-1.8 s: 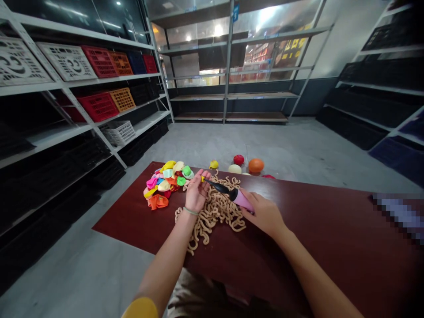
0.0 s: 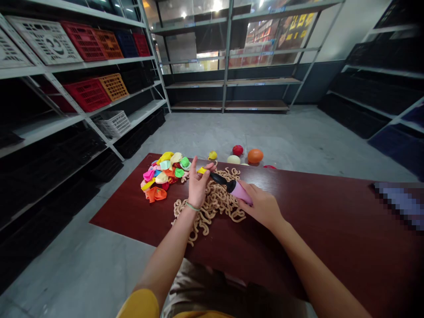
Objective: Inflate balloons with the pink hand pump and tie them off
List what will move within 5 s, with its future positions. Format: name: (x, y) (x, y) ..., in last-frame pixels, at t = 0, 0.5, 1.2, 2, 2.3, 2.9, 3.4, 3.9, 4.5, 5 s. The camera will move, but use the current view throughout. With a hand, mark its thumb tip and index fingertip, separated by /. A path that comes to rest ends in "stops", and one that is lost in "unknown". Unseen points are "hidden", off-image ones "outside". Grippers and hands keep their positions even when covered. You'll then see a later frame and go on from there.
pink hand pump: (238, 190) (237, 190) (232, 191) (237, 190) (237, 190) (243, 188) (245, 189) (240, 186) (240, 186) (246, 183)
yellow balloon: (201, 170) (199, 170) (194, 168) (203, 162) (207, 161) (206, 114) (213, 114) (210, 133) (202, 150) (190, 157)
left hand: (210, 170)/(195, 157) (205, 168)/(193, 158) (204, 166)/(187, 163) (208, 156)/(215, 162) (214, 157)/(221, 163) (225, 131)/(227, 143) (229, 131)/(230, 144) (227, 144)/(228, 155) (216, 156)/(220, 165) (207, 161)/(213, 168)
right hand: (241, 199)/(239, 181) (240, 199)/(237, 181) (235, 199)/(234, 180) (236, 198)/(237, 179) (235, 199)/(240, 181) (236, 197)/(241, 189) (236, 197)/(240, 187) (236, 197)/(240, 186) (242, 196)/(246, 186) (249, 190)/(252, 178)

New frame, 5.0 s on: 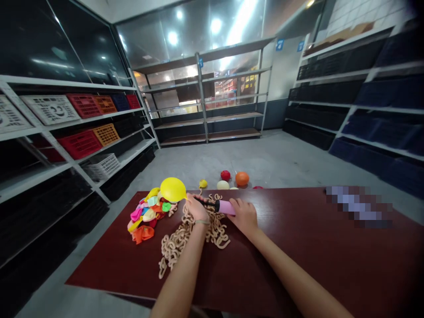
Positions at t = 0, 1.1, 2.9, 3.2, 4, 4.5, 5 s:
pink hand pump: (224, 207) (215, 209) (216, 211) (220, 210) stops
yellow balloon: (173, 190) (147, 176) (164, 183) (144, 176) (168, 177) (141, 181) (152, 177)
left hand: (188, 192)/(193, 197) (168, 181)/(171, 187) (182, 187)/(186, 193) (170, 180)/(175, 187) (191, 188)/(196, 193) (169, 179)/(174, 184) unknown
right hand: (230, 213)/(230, 201) (224, 217)/(225, 207) (224, 219)/(226, 209) (225, 217)/(228, 207) (227, 216)/(231, 207) (225, 216)/(228, 206) (224, 216)/(227, 206)

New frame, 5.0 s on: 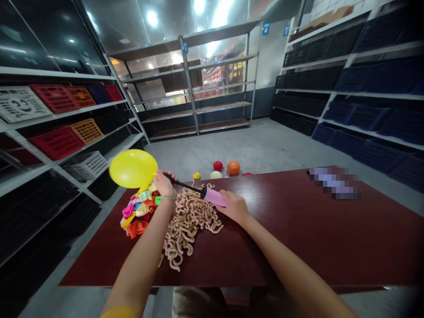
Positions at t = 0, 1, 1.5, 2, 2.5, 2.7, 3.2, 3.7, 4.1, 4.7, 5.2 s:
yellow balloon: (141, 171) (163, 161) (119, 169) (140, 163) (168, 154) (131, 165) (165, 152) (159, 156) (125, 159) (136, 167) (156, 173)

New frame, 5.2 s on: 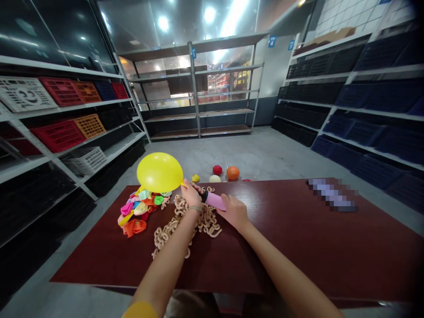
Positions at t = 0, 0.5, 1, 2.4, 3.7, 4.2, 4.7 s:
yellow balloon: (160, 172) (151, 161) (136, 155) (145, 152) (136, 146) (133, 159) (175, 156)
left hand: (187, 178)/(190, 184) (180, 170)/(182, 175) (166, 165)/(169, 170) (174, 168)/(178, 173) (170, 163)/(176, 169) (165, 166)/(171, 172) (187, 175)/(192, 182)

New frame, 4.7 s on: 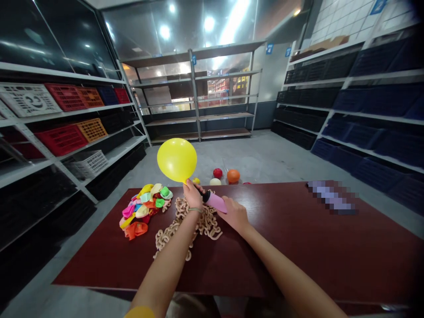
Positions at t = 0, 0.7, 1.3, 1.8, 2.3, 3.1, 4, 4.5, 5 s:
pink hand pump: (214, 201) (215, 203) (207, 213) (207, 213) (203, 217) stops
yellow balloon: (177, 160) (177, 162) (147, 161) (200, 169) (219, 172) (232, 186) (225, 187) stops
left hand: (188, 179)/(193, 185) (190, 183)/(195, 188) (172, 179)/(178, 185) (203, 193)/(208, 205) (212, 201)/(214, 199) (210, 196)/(211, 206) (209, 205)/(210, 208) stops
right hand: (219, 209)/(222, 199) (219, 209)/(223, 198) (214, 219)/(214, 205) (215, 217)/(212, 207) (211, 206)/(195, 200) (217, 196)/(216, 196) (226, 233)/(215, 231) (225, 220)/(225, 222) (227, 227)/(230, 232)

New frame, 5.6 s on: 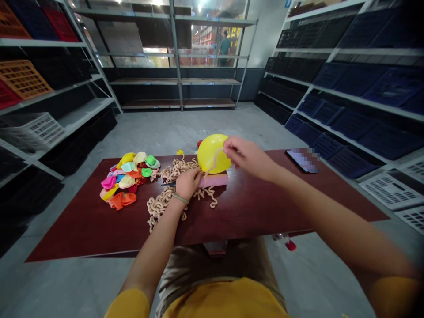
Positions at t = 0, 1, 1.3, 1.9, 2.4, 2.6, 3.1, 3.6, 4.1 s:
yellow balloon: (215, 154) (217, 155) (212, 160) (195, 138) (181, 134) (173, 134) (198, 147) (200, 150) (201, 152)
beige yarn piece: (214, 162) (186, 135) (191, 151) (191, 158) (185, 159) (184, 157) (187, 162) (193, 162) (196, 160)
left hand: (202, 173)/(202, 174) (202, 171)/(201, 171) (197, 168)/(197, 168) (186, 162)/(189, 164) (180, 160)/(183, 163) (178, 160)/(182, 162) (181, 161)/(182, 162) (188, 167)/(189, 161) (197, 168)/(200, 168)
right hand: (226, 151)/(225, 153) (187, 105)/(188, 108) (196, 141)/(196, 144) (200, 157)/(198, 159) (191, 157)/(185, 156) (192, 152)/(188, 152) (194, 164)/(193, 165) (202, 156)/(200, 156) (201, 152)/(198, 154)

